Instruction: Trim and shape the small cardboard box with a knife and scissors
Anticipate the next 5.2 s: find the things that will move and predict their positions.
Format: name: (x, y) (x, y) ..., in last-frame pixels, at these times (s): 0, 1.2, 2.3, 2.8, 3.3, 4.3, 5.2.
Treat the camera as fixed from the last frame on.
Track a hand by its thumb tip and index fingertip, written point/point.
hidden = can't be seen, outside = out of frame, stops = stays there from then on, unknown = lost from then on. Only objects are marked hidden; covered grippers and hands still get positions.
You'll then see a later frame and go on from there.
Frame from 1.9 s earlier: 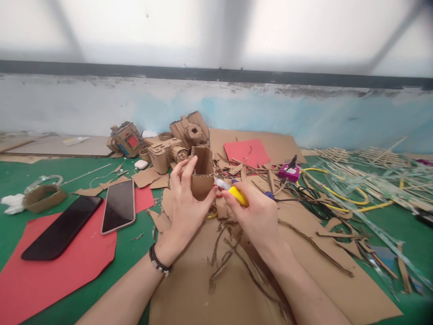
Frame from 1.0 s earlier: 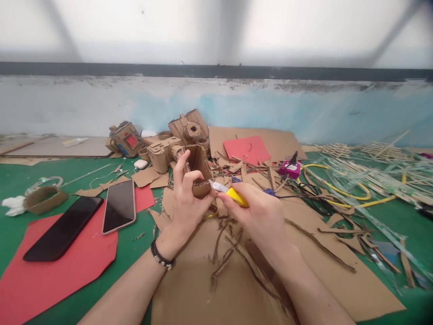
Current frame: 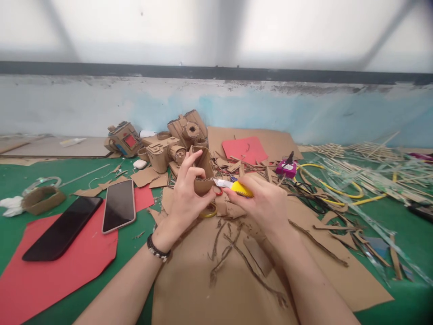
yellow utility knife: (239, 189) (237, 194) (242, 189) (239, 190) (233, 192) (230, 191) (239, 188)
left hand: (210, 184)/(205, 181) (217, 190)/(201, 187) (211, 189)/(203, 192) (208, 184)/(199, 186) (208, 184)/(200, 188) (204, 184)/(199, 188) (210, 186)/(203, 186)
right hand: (223, 187)/(238, 190) (220, 192)/(232, 195) (231, 179)/(252, 187) (221, 188)/(241, 198) (214, 189)/(233, 197) (214, 191)/(230, 197) (222, 189)/(239, 194)

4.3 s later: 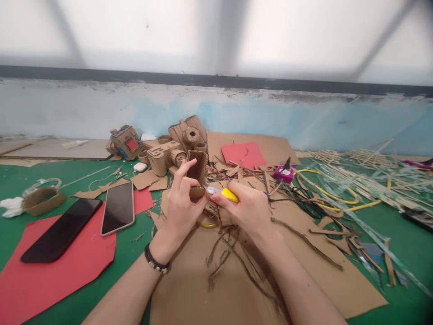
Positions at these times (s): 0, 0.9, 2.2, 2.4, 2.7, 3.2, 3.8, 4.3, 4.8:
small open cardboard box: (196, 175) (200, 178) (204, 180) stops
yellow utility knife: (229, 195) (237, 192) (266, 179) (241, 190) (233, 196) (231, 195) (234, 188) stops
left hand: (204, 187)/(199, 191) (209, 189)/(202, 190) (204, 191)/(200, 196) (207, 191)/(201, 191) stops
right hand: (213, 194)/(229, 201) (221, 193)/(238, 198) (254, 168)/(266, 185) (225, 189)/(240, 197) (217, 196)/(228, 197) (214, 196)/(228, 197) (219, 186)/(235, 192) (217, 191)/(234, 196) (217, 187)/(236, 194)

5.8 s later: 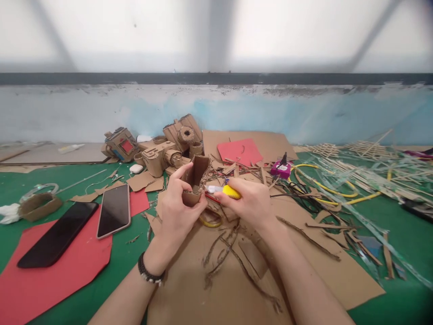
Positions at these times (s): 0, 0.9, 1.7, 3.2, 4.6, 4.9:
small open cardboard box: (196, 180) (197, 181) (189, 182) (184, 184) (173, 177) (182, 176)
yellow utility knife: (231, 191) (234, 190) (253, 180) (267, 184) stops
scissors with red and yellow handles: (210, 210) (210, 210) (210, 210) (210, 210) (236, 175) (248, 167)
left hand: (201, 190)/(191, 195) (201, 192)/(193, 198) (198, 190)/(184, 173) (187, 185)/(167, 171) (181, 181)/(156, 169) (193, 186)/(168, 172)
right hand: (213, 192)/(230, 198) (219, 189)/(237, 197) (246, 176)/(251, 177) (245, 177)/(244, 178) (223, 176)/(235, 172) (234, 173)/(248, 170)

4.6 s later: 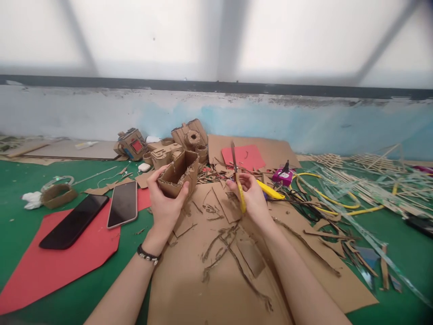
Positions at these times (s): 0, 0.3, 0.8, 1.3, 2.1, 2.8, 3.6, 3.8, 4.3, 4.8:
small open cardboard box: (179, 176) (187, 176) (190, 175) (185, 171) (197, 182) (180, 169) (179, 169) (181, 170) (183, 171) (184, 173)
scissors with red and yellow handles: (237, 178) (248, 170) (237, 178) (219, 183) (218, 183) (225, 182) (224, 188) (225, 189) (226, 192) (230, 193)
left hand: (186, 181)/(164, 168) (196, 186)/(174, 172) (199, 188)/(181, 170) (197, 184)/(172, 164) (195, 183)/(211, 188) (174, 176)/(170, 165) (176, 176)/(163, 162) (179, 177)/(165, 163) (180, 178)/(169, 165) (181, 177)/(172, 165)
right hand: (225, 179)/(237, 175) (235, 176)/(249, 174) (228, 183)/(245, 178) (212, 194)/(231, 187) (213, 190)/(226, 188) (222, 190)/(241, 183) (219, 198)/(233, 189) (219, 199)/(229, 186) (217, 199)/(222, 197) (222, 197)/(226, 189)

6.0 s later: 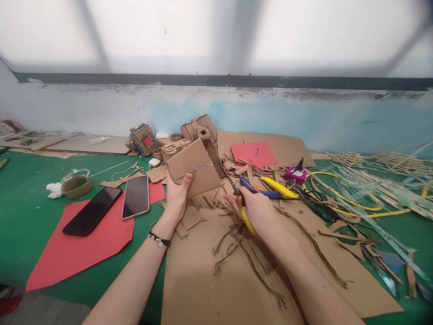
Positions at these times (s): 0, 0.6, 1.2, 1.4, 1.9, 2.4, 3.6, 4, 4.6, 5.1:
small open cardboard box: (195, 169) (202, 174) (205, 175) (205, 176) (210, 178) (209, 176) (206, 174) (203, 173) (205, 171) (195, 167)
scissors with red and yellow handles: (237, 193) (238, 191) (239, 191) (239, 191) (241, 191) (242, 189) (244, 189) (245, 188) (245, 190) (262, 172)
left hand: (189, 173)/(178, 162) (195, 175)/(184, 165) (201, 175)/(187, 167) (201, 175)/(188, 168) (205, 176)/(191, 169) (205, 174)/(191, 169) (200, 173)/(188, 169) (194, 171)/(186, 168) (190, 173)/(189, 164) (184, 172)/(175, 162)
right hand: (225, 195)/(235, 197) (227, 194)/(232, 185) (232, 193)/(234, 186) (234, 194)/(234, 191) (236, 195)/(233, 182) (237, 195)/(237, 176) (234, 195)/(242, 177) (233, 194)/(248, 189) (237, 195)/(244, 185) (250, 176)/(250, 175)

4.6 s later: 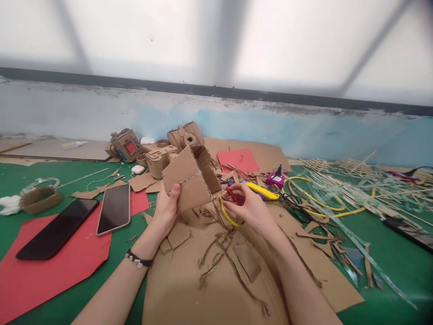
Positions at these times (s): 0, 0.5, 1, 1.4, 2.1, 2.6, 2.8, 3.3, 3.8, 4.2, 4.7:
small open cardboard box: (191, 179) (181, 175) (180, 176) (179, 176) (190, 181) (189, 181) (190, 182) (192, 183) (193, 184) (191, 186) (180, 188)
scissors with red and yellow handles: (230, 197) (245, 179) (228, 191) (220, 191) (225, 192) (223, 189) (225, 189) (230, 187) (232, 187) (231, 185) (228, 188)
left hand: (176, 182)/(175, 171) (169, 180)/(160, 169) (163, 179)/(154, 169) (162, 178)/(154, 170) (176, 179)/(171, 173) (175, 178)/(172, 176) unknown
right hand: (223, 201)/(229, 192) (234, 183)/(235, 182) (218, 204)/(221, 190) (221, 202)/(219, 191) (222, 197)/(220, 192) (223, 194)/(222, 191) (224, 193)/(223, 190) (232, 193)/(230, 186) (231, 193)/(230, 185) (234, 193)/(232, 187) (231, 196)/(229, 189)

